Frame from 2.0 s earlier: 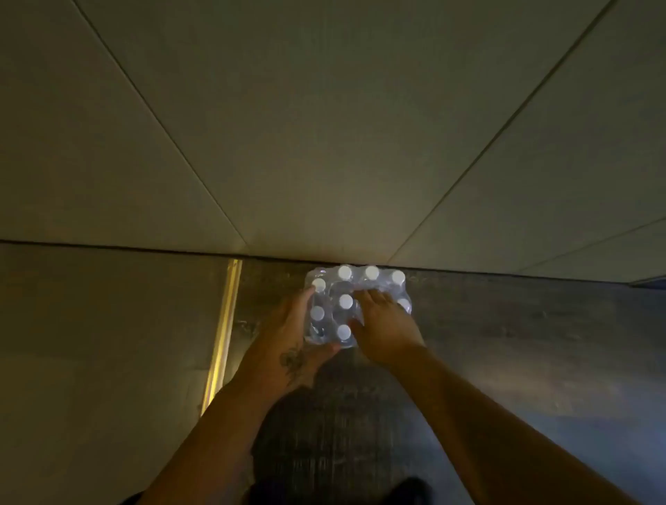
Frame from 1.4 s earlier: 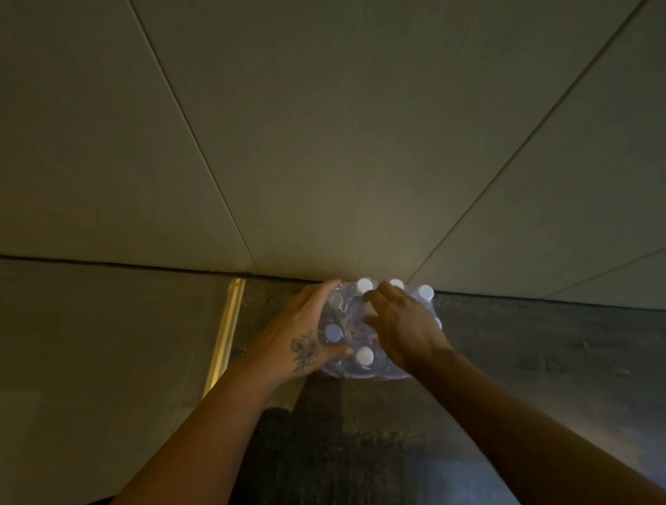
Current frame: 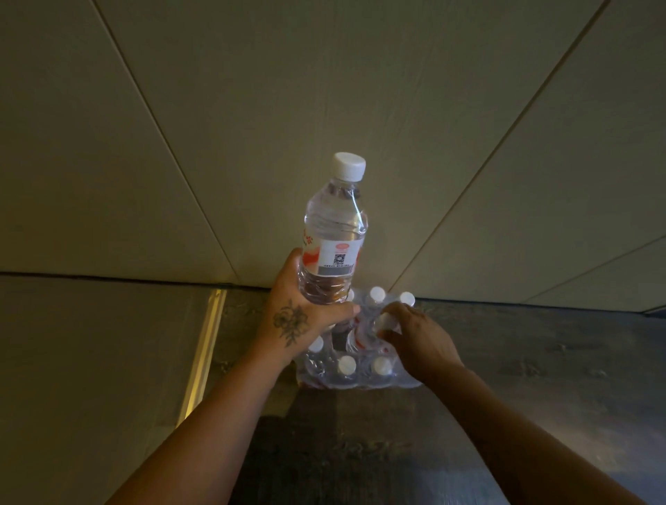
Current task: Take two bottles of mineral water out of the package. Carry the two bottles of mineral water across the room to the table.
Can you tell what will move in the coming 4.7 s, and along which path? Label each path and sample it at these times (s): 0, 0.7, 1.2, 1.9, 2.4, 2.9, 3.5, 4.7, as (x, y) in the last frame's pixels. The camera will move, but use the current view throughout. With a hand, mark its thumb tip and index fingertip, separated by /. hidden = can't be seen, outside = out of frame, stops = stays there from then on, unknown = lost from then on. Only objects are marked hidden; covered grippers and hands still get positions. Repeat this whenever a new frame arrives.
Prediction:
clear water bottle with red and white label: (334, 242) (342, 274) (362, 279) (348, 234) hidden hidden hidden hidden
clear water bottle with red and white label: (379, 331) (419, 271) (421, 276) (488, 263) hidden hidden hidden hidden
left hand: (357, 308)/(332, 260) (360, 356)/(358, 297) (394, 354)/(379, 312) (405, 327)/(376, 288) unknown
right hand: (378, 332)/(382, 318) (459, 209)/(451, 172) (452, 217)/(419, 222) (486, 285)/(473, 255) unknown

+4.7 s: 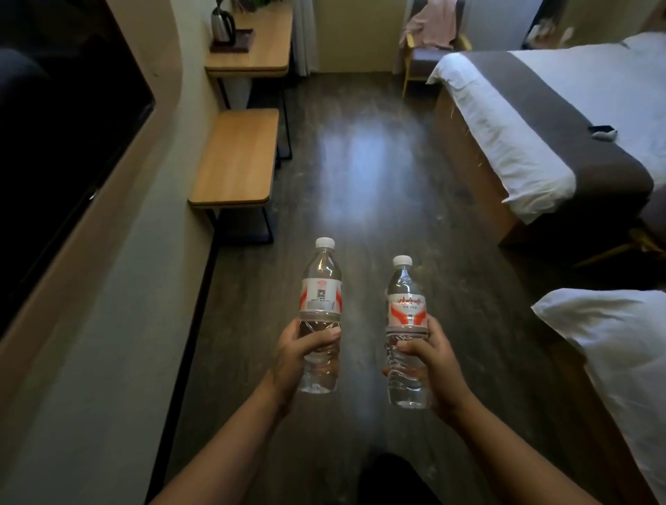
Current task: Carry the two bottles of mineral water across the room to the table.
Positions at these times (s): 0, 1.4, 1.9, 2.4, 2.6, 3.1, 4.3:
clear water bottle with red and white label: (321, 312) (315, 42) (322, 9) outside outside outside outside
clear water bottle with red and white label: (407, 328) (352, 49) (352, 13) outside outside outside outside
left hand: (340, 338)/(334, 321) (321, 41)/(319, 53) (327, 8)/(326, 17) outside/(316, 1) outside outside outside
right hand: (396, 343)/(403, 316) (348, 49)/(351, 51) (348, 12)/(351, 19) outside outside outside outside

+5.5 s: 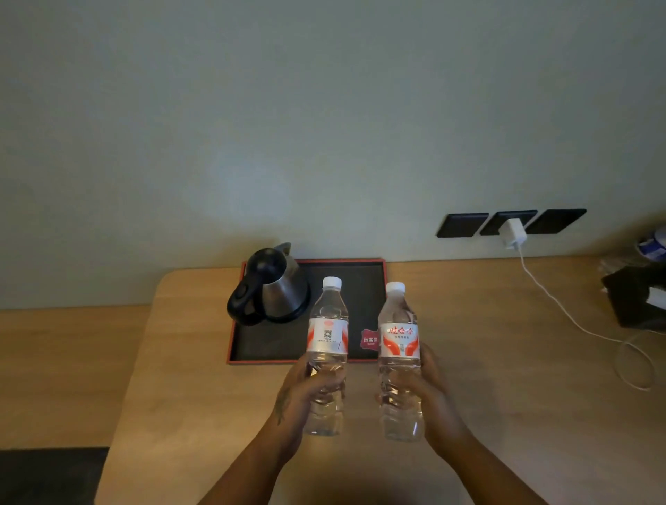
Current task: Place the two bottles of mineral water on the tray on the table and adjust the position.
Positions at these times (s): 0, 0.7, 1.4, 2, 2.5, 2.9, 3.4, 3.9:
clear water bottle with red and white label: (328, 352) (352, 258) (349, 260) (351, 258) stops
clear water bottle with red and white label: (400, 357) (387, 243) (379, 256) stops
left hand: (343, 379)/(337, 359) (354, 281)/(351, 253) (355, 281)/(347, 253) (355, 274)/(343, 241) (353, 243)/(366, 230) (366, 242)/(355, 233) stops
right hand: (391, 377)/(397, 344) (377, 265)/(387, 233) (370, 275)/(379, 238) (374, 274)/(385, 239) (386, 240)/(377, 226) stops

